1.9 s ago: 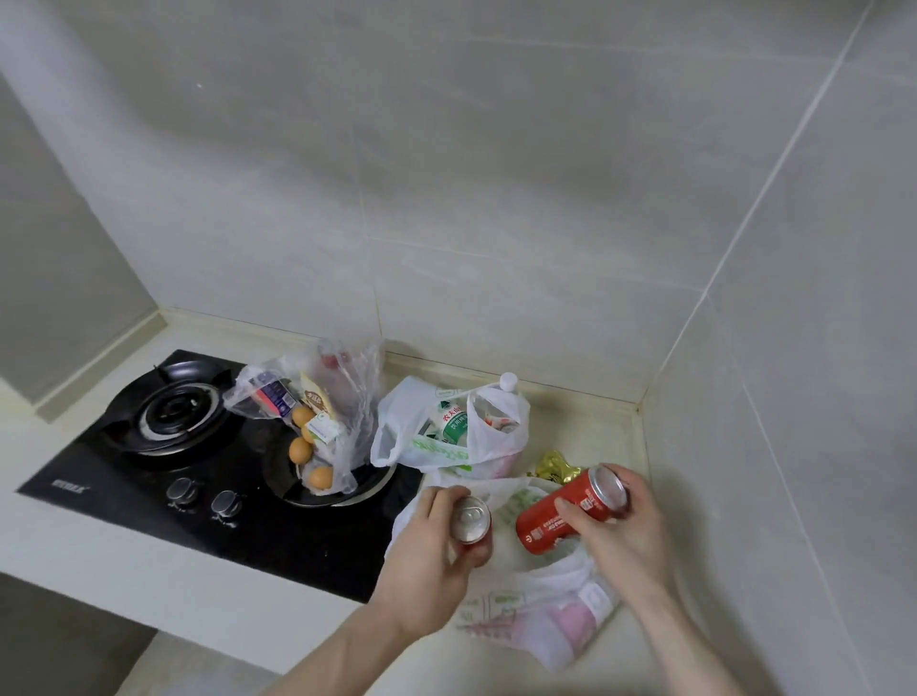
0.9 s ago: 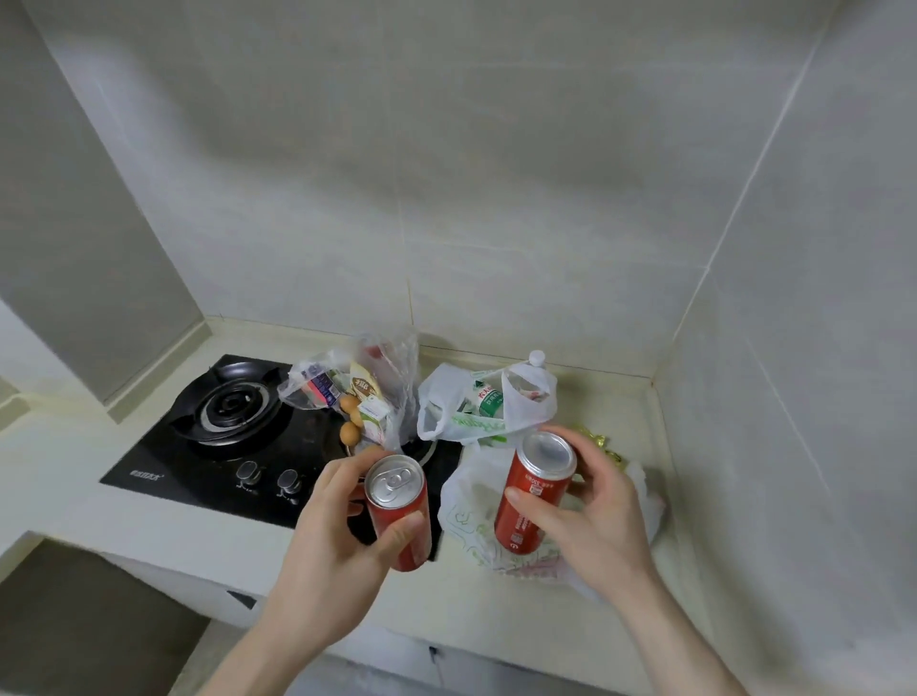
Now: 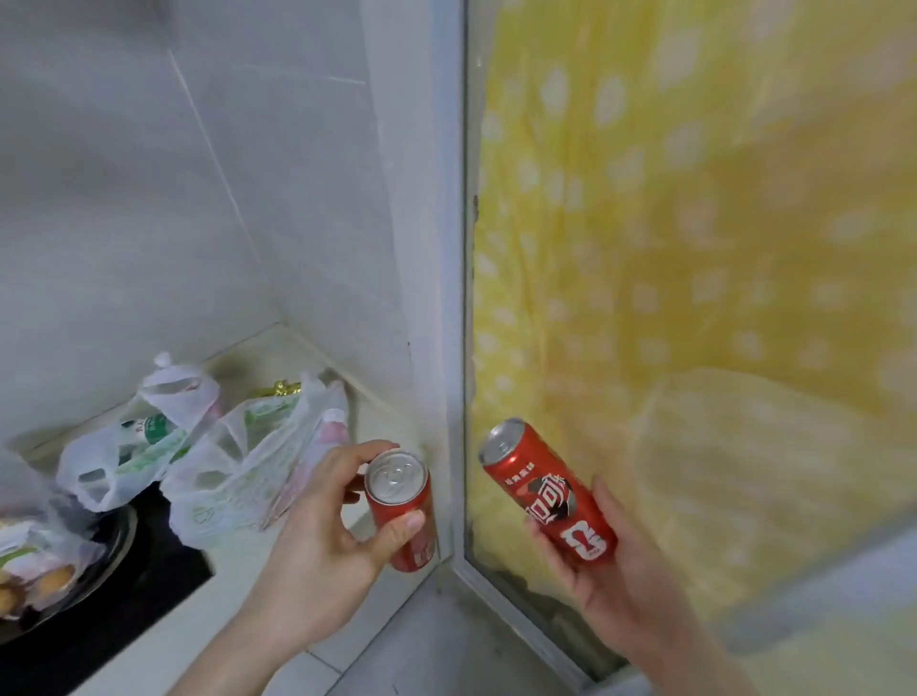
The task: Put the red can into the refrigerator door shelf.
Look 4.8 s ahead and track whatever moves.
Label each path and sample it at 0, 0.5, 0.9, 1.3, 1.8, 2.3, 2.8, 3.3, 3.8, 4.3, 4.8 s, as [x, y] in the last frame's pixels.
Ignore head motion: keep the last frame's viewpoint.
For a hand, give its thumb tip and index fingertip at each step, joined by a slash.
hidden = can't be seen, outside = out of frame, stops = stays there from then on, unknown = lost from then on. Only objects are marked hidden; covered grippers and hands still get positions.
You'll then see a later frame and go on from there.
red soda can: [401, 509] [724, 574] outside outside hidden hidden hidden hidden hidden hidden hidden
red soda can: [547, 492] outside outside hidden hidden hidden hidden hidden hidden hidden hidden
left hand: [418, 520]/[402, 459] [767, 614]/[786, 537] outside outside unknown
right hand: [584, 485]/[545, 495] outside/[887, 657] outside outside unknown

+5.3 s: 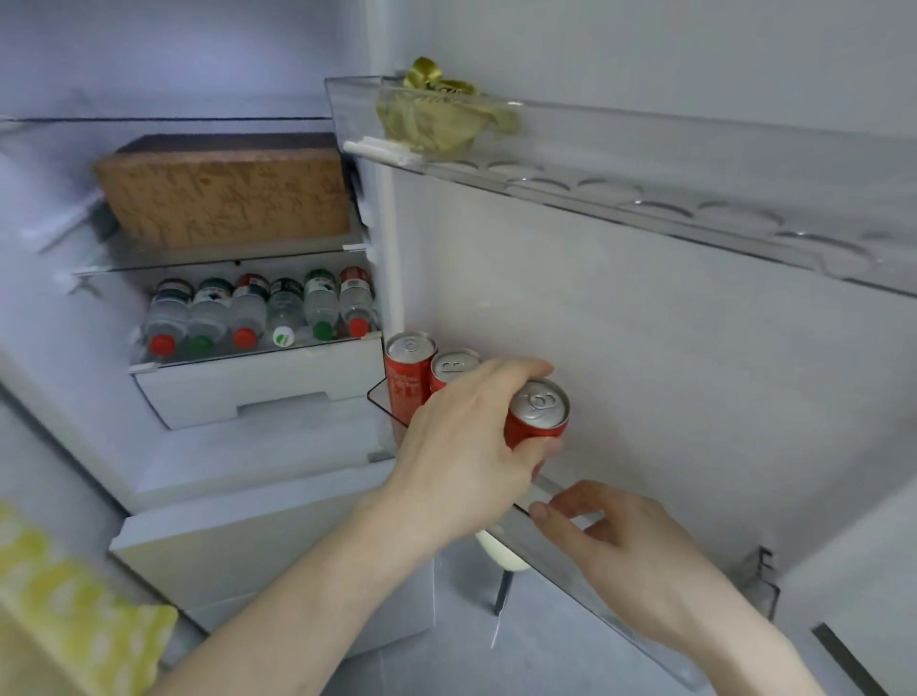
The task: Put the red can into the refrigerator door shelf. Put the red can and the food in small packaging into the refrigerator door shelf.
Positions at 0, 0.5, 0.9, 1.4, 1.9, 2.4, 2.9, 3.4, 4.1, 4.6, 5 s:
red soda can: [536, 423] [517, 429] [506, 435] [506, 435] hidden hidden hidden hidden hidden hidden hidden
left hand: [557, 434]/[548, 357] [525, 426]/[526, 396] [417, 484]/[431, 438] [50, 678]/[65, 603] outside unknown
right hand: [538, 495]/[547, 504] [539, 498]/[547, 495] [540, 517]/[541, 486] [149, 695]/[150, 580] outside outside unknown

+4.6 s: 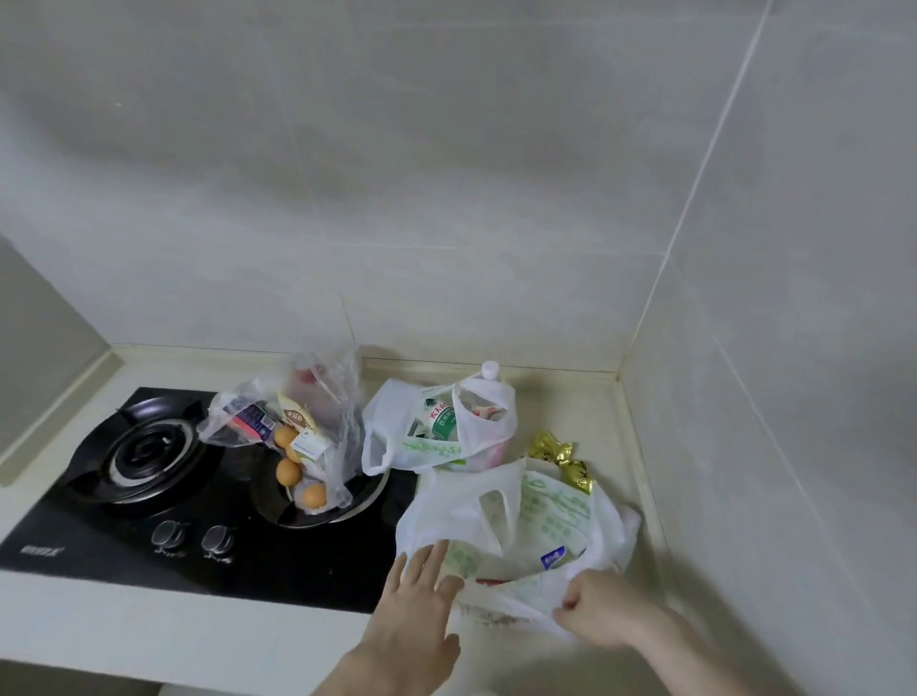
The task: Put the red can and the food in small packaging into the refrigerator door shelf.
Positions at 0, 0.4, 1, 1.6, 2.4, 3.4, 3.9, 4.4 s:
red soda can: [491, 581] [491, 581] [491, 581] [512, 588] [523, 519] [464, 591] outside hidden
small blue and gold food packet: [553, 557] [550, 557] [545, 556] [551, 570] [582, 539] [583, 686] outside hidden
left hand: [457, 629]/[465, 571] [450, 592]/[458, 560] [490, 620]/[487, 631] [476, 614]/[485, 587] [528, 545]/[509, 496] [473, 639]/[506, 560] outside unknown
right hand: [559, 610]/[587, 627] [544, 516]/[533, 513] [558, 569]/[558, 560] [551, 580]/[559, 580] [572, 547]/[581, 551] [564, 689]/[566, 682] outside unknown

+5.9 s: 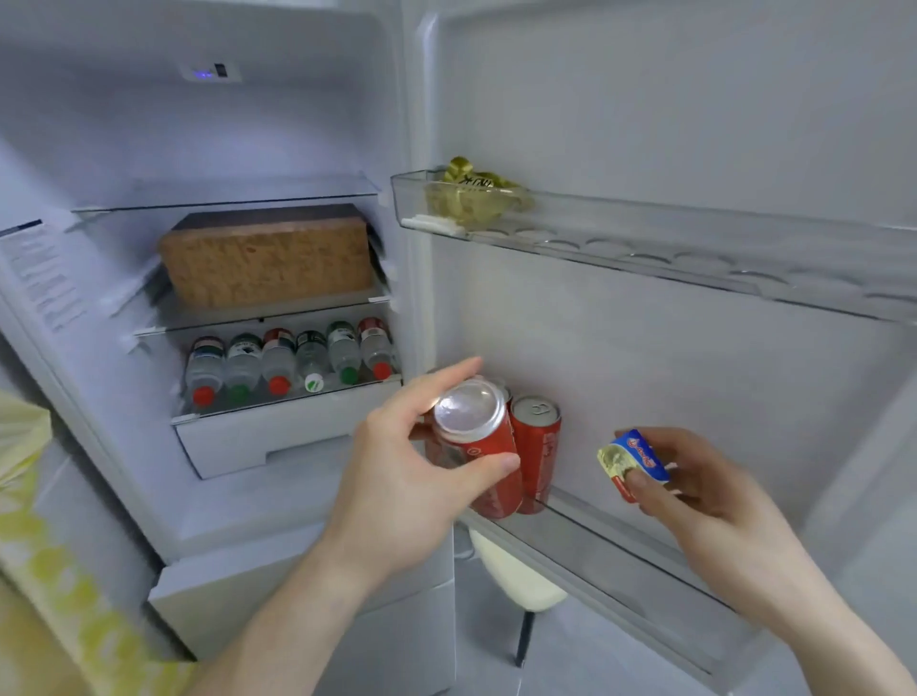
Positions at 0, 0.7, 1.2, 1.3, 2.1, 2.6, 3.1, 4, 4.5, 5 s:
red soda can: [480, 446] [613, 444] [614, 436] [605, 443] [589, 476] [581, 472] [578, 475] [578, 475] [578, 475] hidden
small blue and gold food packet: [632, 464] [739, 429] [704, 385] [684, 397] [657, 431] [676, 507] [644, 542] hidden hidden hidden
left hand: [515, 465]/[481, 366] [607, 456]/[550, 408] [648, 481]/[614, 422] [638, 476]/[604, 431] [611, 482]/[603, 420] [585, 499]/[586, 452] [544, 556]/[551, 501] [532, 556]/[556, 490] [234, 628]/[208, 541] outside
right hand: [626, 470]/[619, 445] [723, 438]/[695, 427] [699, 391]/[676, 377] [675, 403]/[661, 390] [649, 435]/[637, 430] [672, 511]/[661, 492] [642, 534]/[622, 513] [645, 533]/[618, 528] [322, 606]/[312, 516] outside

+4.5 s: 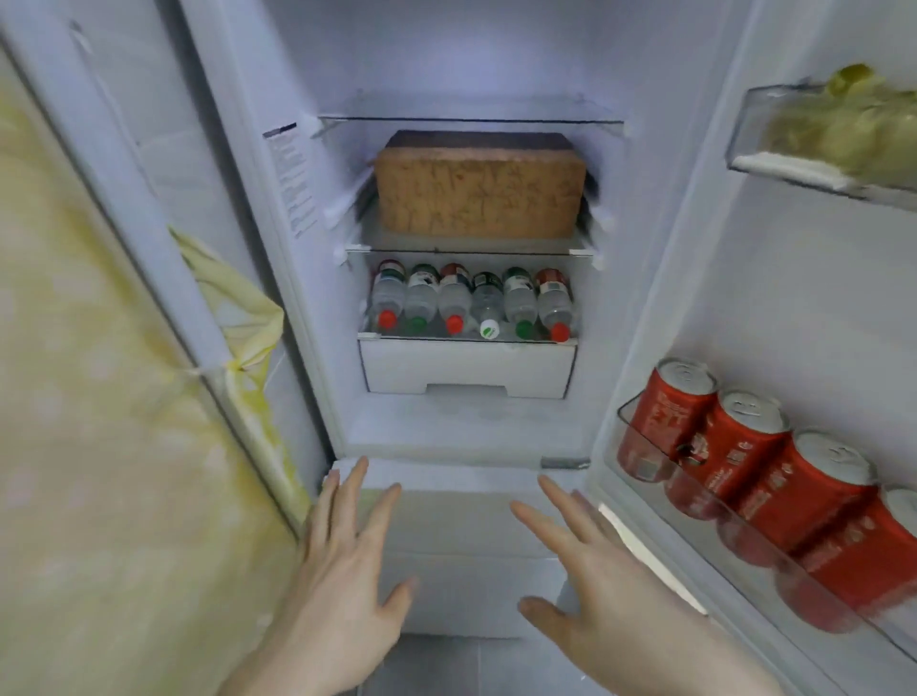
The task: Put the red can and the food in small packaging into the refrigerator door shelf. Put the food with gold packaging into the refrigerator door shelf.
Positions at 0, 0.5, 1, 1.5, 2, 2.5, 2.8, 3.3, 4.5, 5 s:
left hand: [417, 570]/[400, 475] outside outside unknown
right hand: [511, 589]/[507, 488] [234, 673]/[177, 604] outside unknown

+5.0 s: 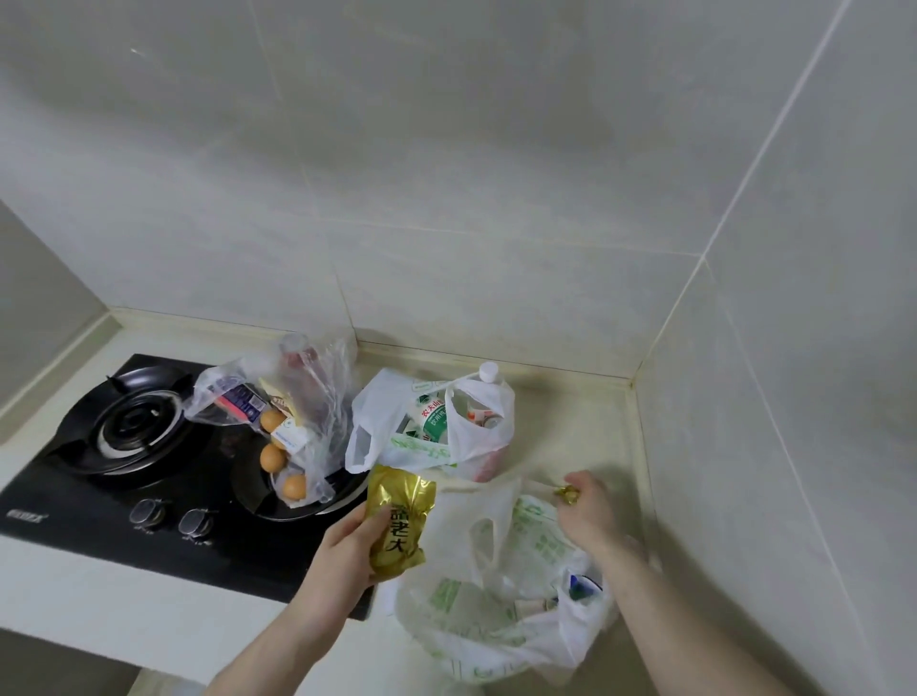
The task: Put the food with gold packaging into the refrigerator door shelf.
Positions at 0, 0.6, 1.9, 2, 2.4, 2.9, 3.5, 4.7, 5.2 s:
gold foil food packet: [398, 521] [402, 519] [407, 622] [393, 655] outside hidden hidden hidden hidden
gold foil food packet: [567, 495] [597, 476] outside outside outside hidden hidden hidden hidden
left hand: [390, 509]/[408, 510] [393, 515]/[417, 516] [356, 674]/[380, 655] outside/[364, 684] outside unknown
right hand: [558, 505]/[562, 483] [586, 487]/[602, 460] outside/[500, 693] outside outside unknown

